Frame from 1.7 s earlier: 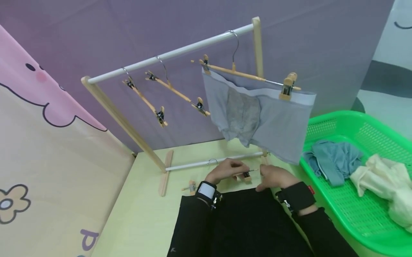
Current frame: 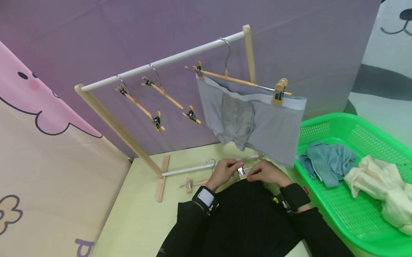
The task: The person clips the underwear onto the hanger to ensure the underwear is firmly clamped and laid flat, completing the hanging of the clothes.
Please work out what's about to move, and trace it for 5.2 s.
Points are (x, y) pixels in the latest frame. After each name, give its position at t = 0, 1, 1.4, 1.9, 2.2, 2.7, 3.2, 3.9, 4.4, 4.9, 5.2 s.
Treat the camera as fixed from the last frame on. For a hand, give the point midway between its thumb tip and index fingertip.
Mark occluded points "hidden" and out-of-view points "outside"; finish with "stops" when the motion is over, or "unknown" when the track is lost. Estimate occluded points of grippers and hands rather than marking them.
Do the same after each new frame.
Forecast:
wooden clip hanger: (215, 178) (217, 183) (221, 181) stops
left hand: (244, 164) (247, 170) (227, 168) (200, 185) (194, 195) (194, 199) (192, 196) (197, 196) (197, 197) (193, 193) (194, 193)
right hand: (248, 179) (252, 176) (258, 175) (259, 173) (248, 167) (201, 184) (195, 192) (192, 190) (189, 186) (190, 187) (191, 190)

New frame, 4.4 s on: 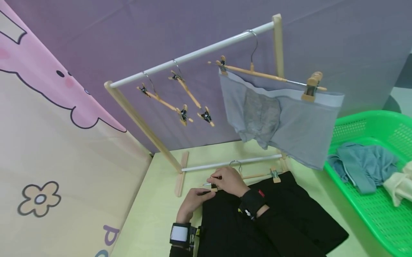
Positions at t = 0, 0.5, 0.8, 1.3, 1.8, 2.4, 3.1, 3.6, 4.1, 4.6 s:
black underwear: (267, 219) (267, 220) (267, 220) (259, 221) (253, 221) (253, 222) (251, 220) (252, 220) (255, 220) (254, 203)
wooden clip hanger: (245, 178) (245, 179) (245, 179) (243, 181) (242, 183) (242, 183) (244, 183) (245, 183) (245, 179) (242, 164)
left hand: (216, 193) (212, 190) (213, 190) (213, 189) (211, 190) (202, 179) (148, 131) (153, 131) stops
right hand: (209, 182) (209, 183) (210, 186) (224, 174) (254, 180) (254, 182) (256, 183) (257, 183) (257, 178) (255, 165)

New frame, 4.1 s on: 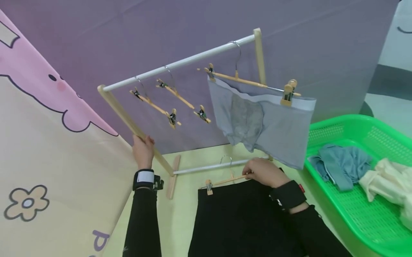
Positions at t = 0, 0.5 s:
black underwear: (243, 218) (242, 202)
wooden clip hanger: (234, 179) (230, 165)
right hand: (245, 179) (243, 166)

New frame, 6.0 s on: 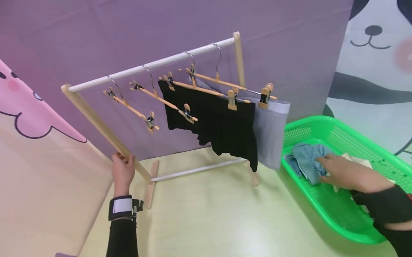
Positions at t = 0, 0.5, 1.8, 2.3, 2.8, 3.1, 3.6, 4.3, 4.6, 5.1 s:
blue underwear: (309, 161) (309, 161) hidden (307, 158) (311, 153) (311, 150) (318, 159) (298, 191) (276, 191) (272, 193)
left hand: (129, 154) (165, 191) (306, 183) (306, 184) (307, 185) (309, 186) (308, 189) (282, 190) (284, 203) (257, 200)
right hand: (318, 170) (307, 178) unknown

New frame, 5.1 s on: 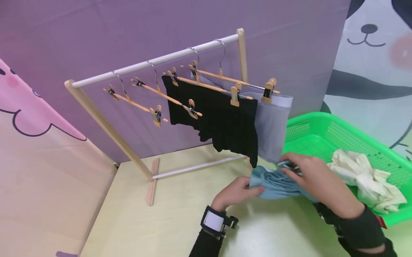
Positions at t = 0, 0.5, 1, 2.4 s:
blue underwear: (278, 183) (270, 188) (253, 197) (216, 189)
left hand: (262, 192) (239, 198) (212, 188) (154, 166)
right hand: (280, 166) (279, 176) (275, 174) (270, 174)

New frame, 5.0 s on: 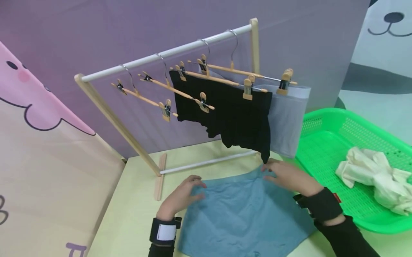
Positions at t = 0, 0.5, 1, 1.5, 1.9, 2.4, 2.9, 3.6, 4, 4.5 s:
wooden clip hanger: (171, 89) (171, 89) (171, 89) (171, 89) (171, 89) (171, 89) (171, 89) (170, 91) (169, 84) (187, 107)
left hand: (206, 192) (198, 183) (143, 146) (136, 141) stops
right hand: (264, 176) (263, 191) (263, 190) (262, 190) (255, 184) (222, 142) (203, 102) (200, 101) (205, 96) (223, 118)

